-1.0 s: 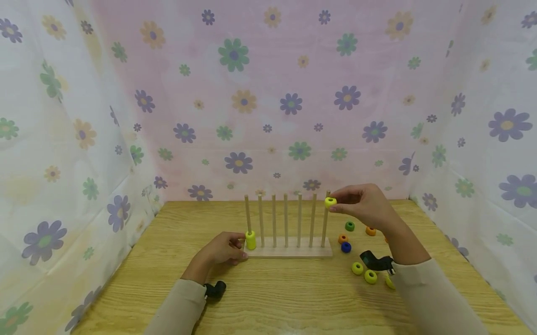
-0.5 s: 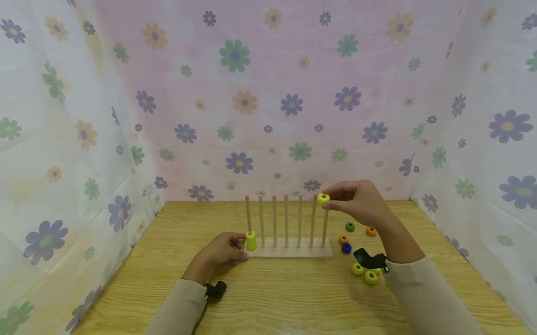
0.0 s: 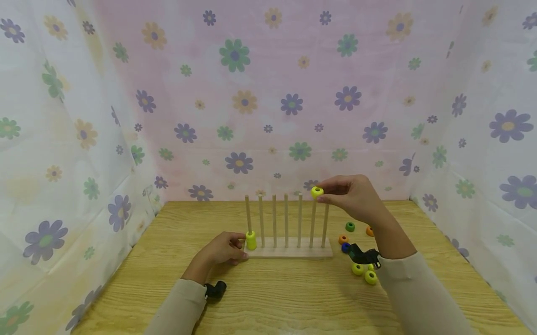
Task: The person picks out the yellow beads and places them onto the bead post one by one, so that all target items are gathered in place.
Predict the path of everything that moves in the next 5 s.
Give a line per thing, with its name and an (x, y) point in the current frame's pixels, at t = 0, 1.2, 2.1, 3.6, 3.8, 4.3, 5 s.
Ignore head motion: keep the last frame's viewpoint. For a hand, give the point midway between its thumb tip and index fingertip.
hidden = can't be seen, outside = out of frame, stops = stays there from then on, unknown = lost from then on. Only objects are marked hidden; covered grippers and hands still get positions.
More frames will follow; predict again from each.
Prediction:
yellow bead: (317, 192) (293, 186) (275, 186) (252, 190) (250, 191) stops
right hand: (322, 195) (298, 188) (278, 188) (256, 192) (254, 193) stops

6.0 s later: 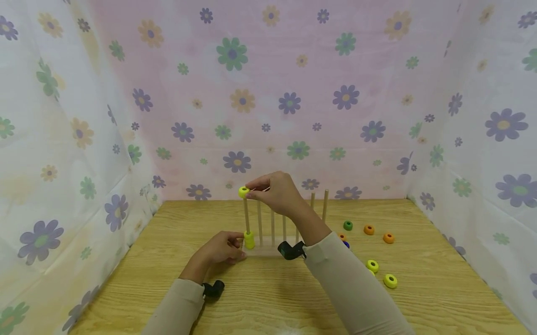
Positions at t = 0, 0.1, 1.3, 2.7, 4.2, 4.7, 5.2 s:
yellow bead: (243, 193) (244, 193) (243, 195) (248, 229) stops
right hand: (250, 193) (250, 193) (251, 196) (252, 194) (276, 202) (286, 215) (297, 224)

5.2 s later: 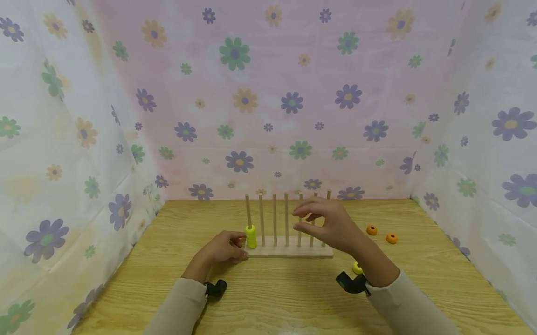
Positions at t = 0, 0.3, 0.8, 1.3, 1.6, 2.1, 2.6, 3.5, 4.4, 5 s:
yellow bead: (357, 267) (357, 267) (357, 267) (357, 267) (357, 267) (357, 267) (357, 267) (355, 263) (357, 261) (355, 253)
right hand: (299, 224) (307, 229) (321, 234) (341, 238) (351, 237) (362, 242) (363, 255) (362, 261) (361, 261) (359, 252)

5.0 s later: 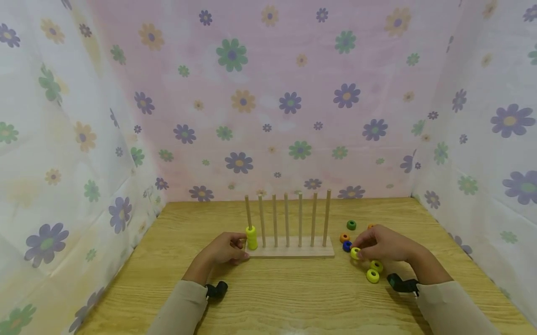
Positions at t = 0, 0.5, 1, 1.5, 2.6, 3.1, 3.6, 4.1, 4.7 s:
yellow bead: (356, 253) (353, 240) (353, 234) (350, 229) (335, 215) (328, 210) (321, 206) (313, 204) (305, 198)
right hand: (360, 252) (358, 241) (357, 236) (353, 231) (340, 217) (333, 212) (327, 207) (319, 205) (311, 200)

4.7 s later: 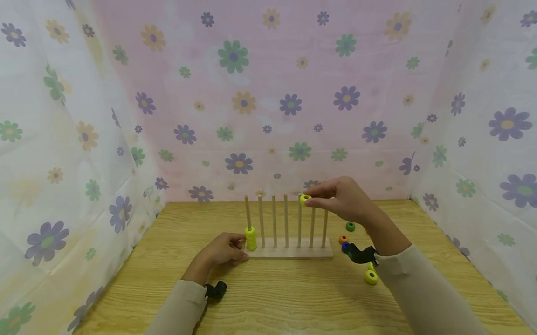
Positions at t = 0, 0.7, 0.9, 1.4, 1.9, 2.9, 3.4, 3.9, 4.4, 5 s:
yellow bead: (305, 199) (293, 196) (289, 195) (280, 194) (268, 190) (253, 190) (247, 192) stops
right hand: (310, 201) (297, 198) (294, 197) (284, 196) (273, 191) (256, 191) (251, 193) stops

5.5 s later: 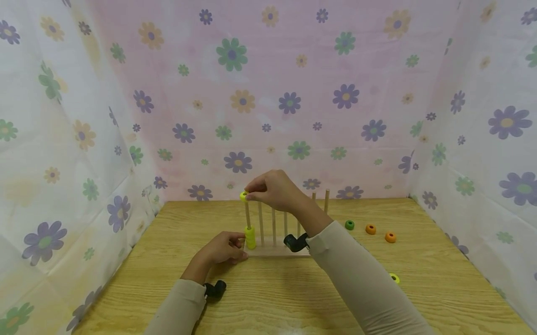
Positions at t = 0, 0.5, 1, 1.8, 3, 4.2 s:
yellow bead: (244, 196) (244, 198) (245, 200) (249, 226) stops
right hand: (250, 196) (250, 198) (250, 200) (251, 197) (274, 197) (310, 213)

